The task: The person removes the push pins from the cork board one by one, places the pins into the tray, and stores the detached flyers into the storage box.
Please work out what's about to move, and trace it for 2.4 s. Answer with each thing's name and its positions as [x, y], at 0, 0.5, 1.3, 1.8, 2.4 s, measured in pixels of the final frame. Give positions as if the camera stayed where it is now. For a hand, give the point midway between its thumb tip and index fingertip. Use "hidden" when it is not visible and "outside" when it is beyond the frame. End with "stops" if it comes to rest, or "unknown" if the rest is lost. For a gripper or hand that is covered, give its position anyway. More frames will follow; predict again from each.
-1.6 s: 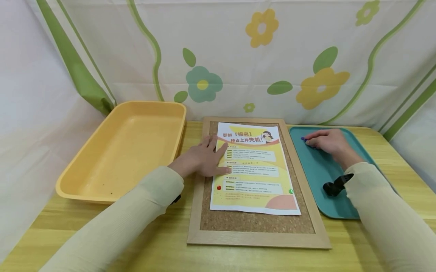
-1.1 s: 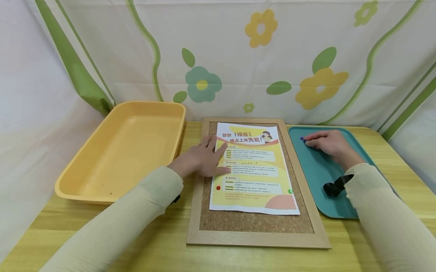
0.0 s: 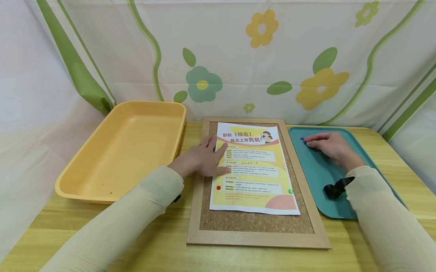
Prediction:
right hand: [308, 140] [308, 140] [307, 137] [290, 136] [268, 146]

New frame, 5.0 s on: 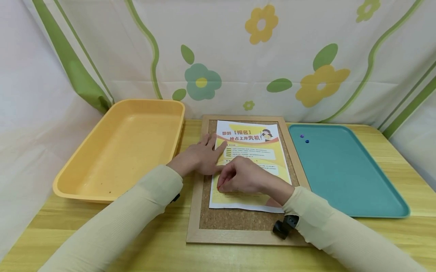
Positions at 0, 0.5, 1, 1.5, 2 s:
red push pin: [219, 187] [221, 181] [225, 173] [229, 171] [238, 162]
right hand: [220, 192] [222, 185] [225, 175] [229, 173] [237, 164]

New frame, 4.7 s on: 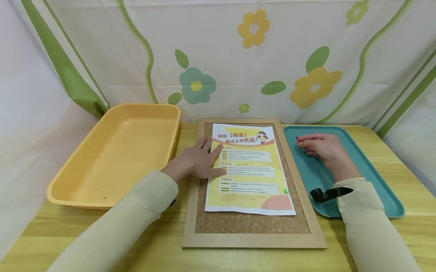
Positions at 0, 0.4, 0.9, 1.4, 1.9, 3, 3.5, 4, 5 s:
right hand: [298, 140] [299, 141] [300, 143] [302, 144] [303, 145] [302, 144] [299, 143] [297, 139] [286, 158]

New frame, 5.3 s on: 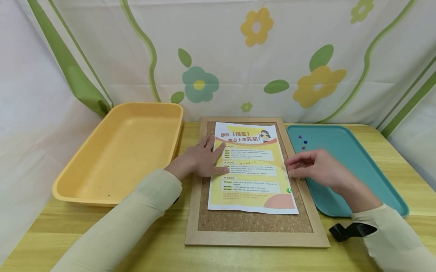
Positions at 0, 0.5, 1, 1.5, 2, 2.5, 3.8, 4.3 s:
right hand: [287, 170] [288, 185] [289, 191] [290, 193] [290, 194] [290, 195] [290, 194] [289, 183]

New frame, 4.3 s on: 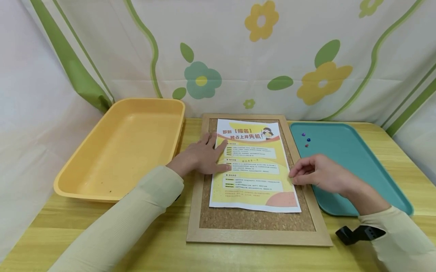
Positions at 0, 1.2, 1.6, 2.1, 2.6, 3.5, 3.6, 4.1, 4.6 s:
green push pin: hidden [296, 164] [300, 161] [302, 157] [309, 153] [315, 147] stops
right hand: [292, 182] [293, 166] [298, 163] [302, 158] [309, 152] [317, 146] [316, 145] stops

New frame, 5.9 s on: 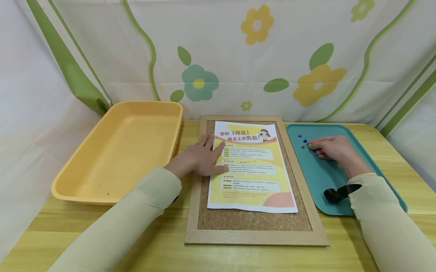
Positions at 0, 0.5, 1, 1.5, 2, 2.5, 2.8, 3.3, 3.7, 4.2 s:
right hand: [312, 144] [312, 143] [312, 143] [309, 144] [304, 137] [284, 126] [278, 126] [277, 124] [276, 125] [275, 129]

